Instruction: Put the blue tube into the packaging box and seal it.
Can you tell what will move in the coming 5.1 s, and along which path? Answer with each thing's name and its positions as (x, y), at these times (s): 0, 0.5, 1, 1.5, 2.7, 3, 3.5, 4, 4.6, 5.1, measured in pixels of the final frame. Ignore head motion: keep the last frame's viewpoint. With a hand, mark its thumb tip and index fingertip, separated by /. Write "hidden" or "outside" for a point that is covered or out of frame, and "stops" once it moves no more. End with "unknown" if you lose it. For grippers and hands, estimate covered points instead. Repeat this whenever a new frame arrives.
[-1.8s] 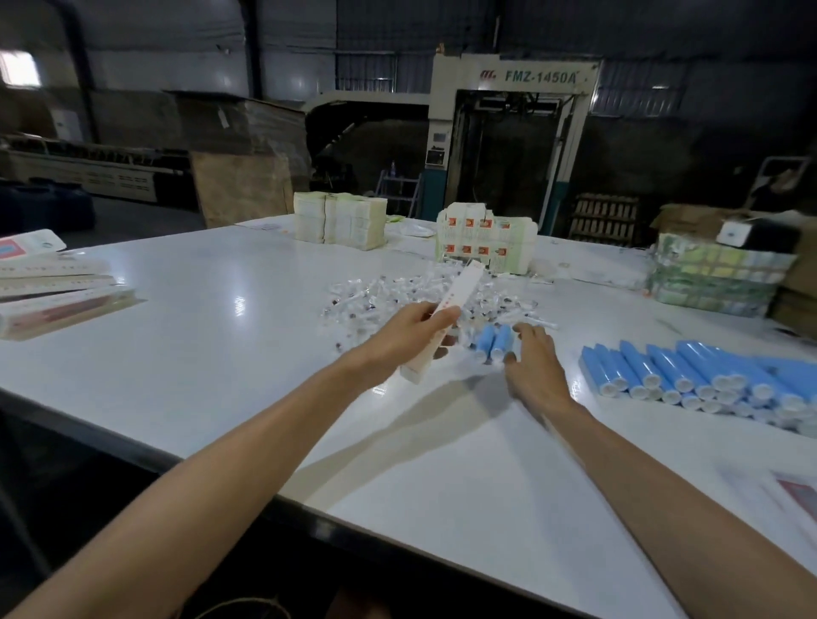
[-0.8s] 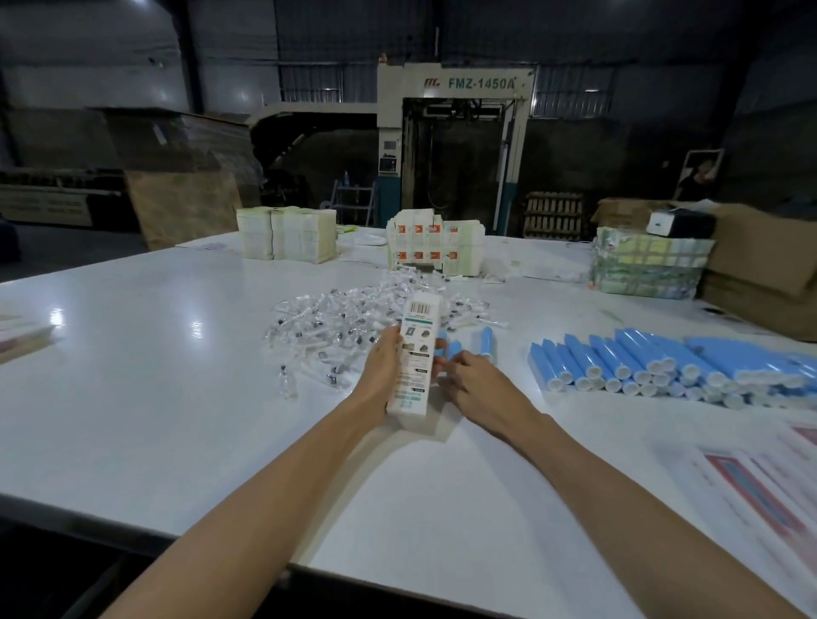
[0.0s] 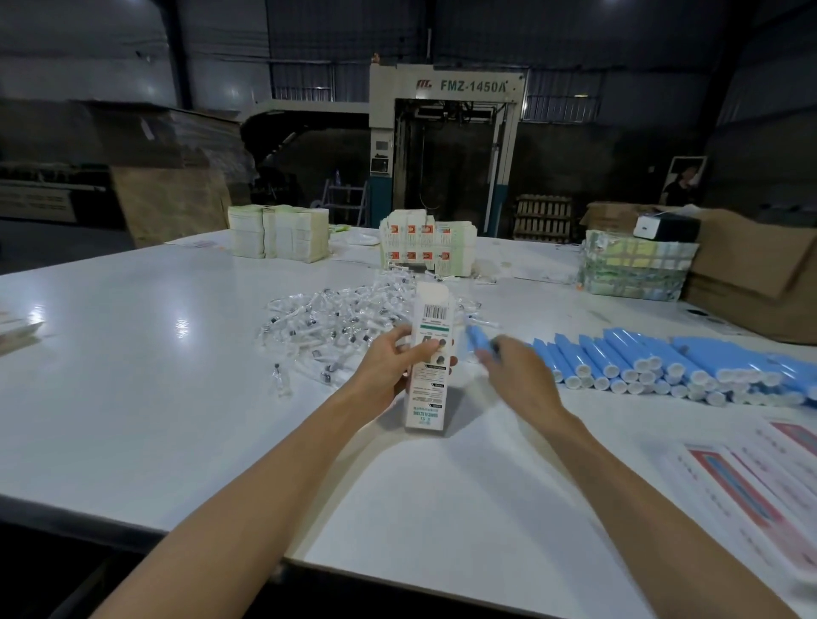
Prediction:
white printed packaging box: (430, 364) (437, 371) (430, 366) (356, 355) (379, 361) (448, 366) (466, 377) stops
blue tube: (483, 345) (482, 267) (451, 294) hidden hidden hidden hidden hidden hidden hidden
small clear-wrapped white brush head: hidden hidden hidden hidden (465, 343) (519, 296) (487, 282) hidden hidden hidden
left hand: (439, 347)/(432, 333) (450, 350)/(440, 335) (442, 343)/(434, 328) (360, 333)/(355, 323) (383, 341)/(378, 326) (458, 345)/(449, 328) (477, 350)/(467, 336) (477, 350)/(469, 337) (475, 348)/(466, 330) (479, 350)/(468, 303)
right hand: (481, 347)/(490, 362) (478, 257)/(500, 246) (450, 296)/(457, 287) (445, 341)/(437, 334) (461, 351)/(455, 340) (523, 297)/(530, 290) (502, 260)/(503, 253) (469, 301)/(471, 307) (479, 335)/(487, 302) (482, 337)/(483, 314)

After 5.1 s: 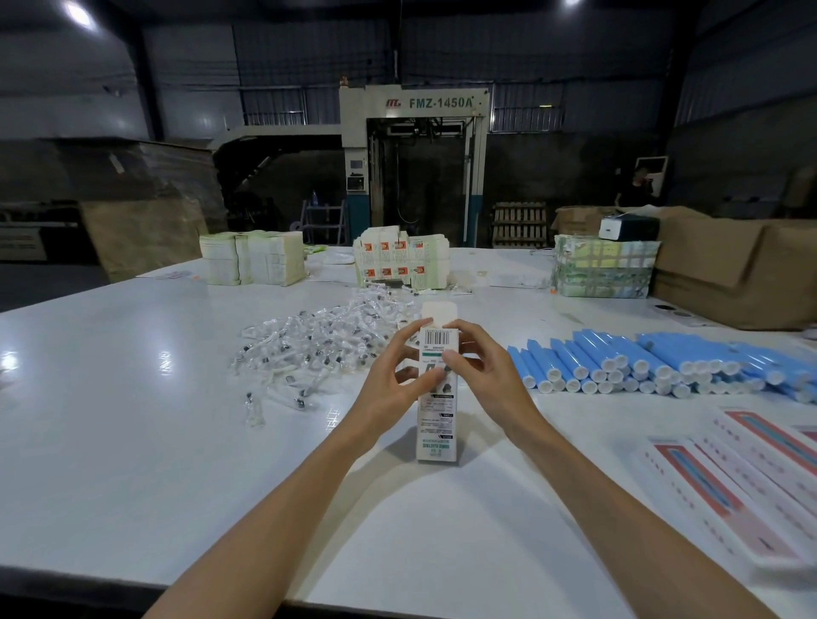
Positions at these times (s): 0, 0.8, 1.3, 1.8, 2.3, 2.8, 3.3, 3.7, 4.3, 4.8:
white printed packaging box: (438, 393) (444, 402) (444, 405) (444, 404) (449, 406) (444, 404) (450, 408) (450, 409) (457, 402) (583, 421)
left hand: (444, 364)/(430, 319) (451, 370)/(442, 331) (453, 372)/(444, 330) (457, 380)/(430, 328) (462, 372)/(447, 317) (454, 371)/(439, 330) (457, 375)/(445, 329) (456, 377)/(444, 335) (446, 383)/(423, 346) (472, 425)/(476, 400)
right hand: (447, 351)/(446, 328) (461, 319)/(460, 319) (459, 319)/(460, 326) (455, 329)/(457, 330) (465, 330)/(462, 329) (461, 338)/(457, 332) (457, 351)/(455, 332) (456, 350)/(453, 336) (461, 359)/(439, 368) (559, 387)/(566, 379)

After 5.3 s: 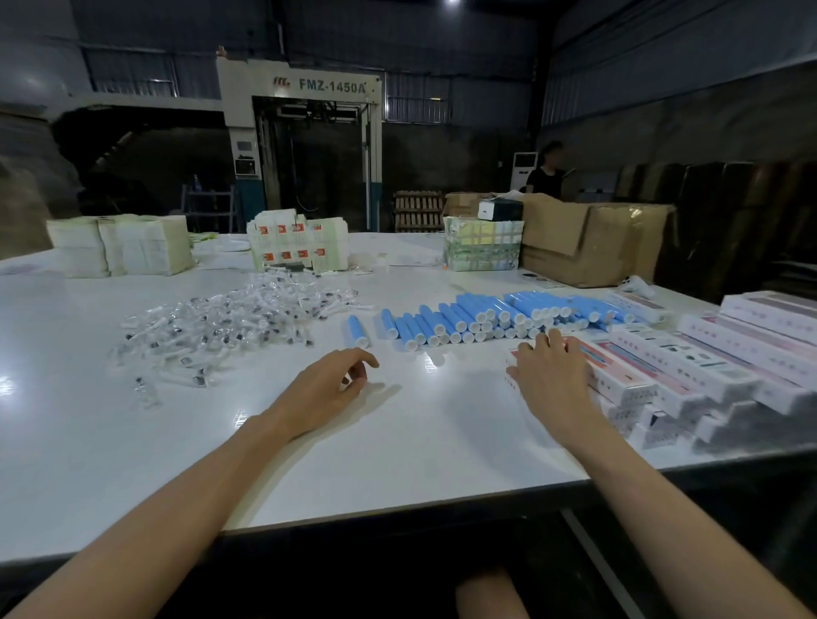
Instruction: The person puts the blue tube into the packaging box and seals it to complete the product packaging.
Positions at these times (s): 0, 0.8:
right hand: (516, 364)/(530, 350) (466, 356)/(474, 344)

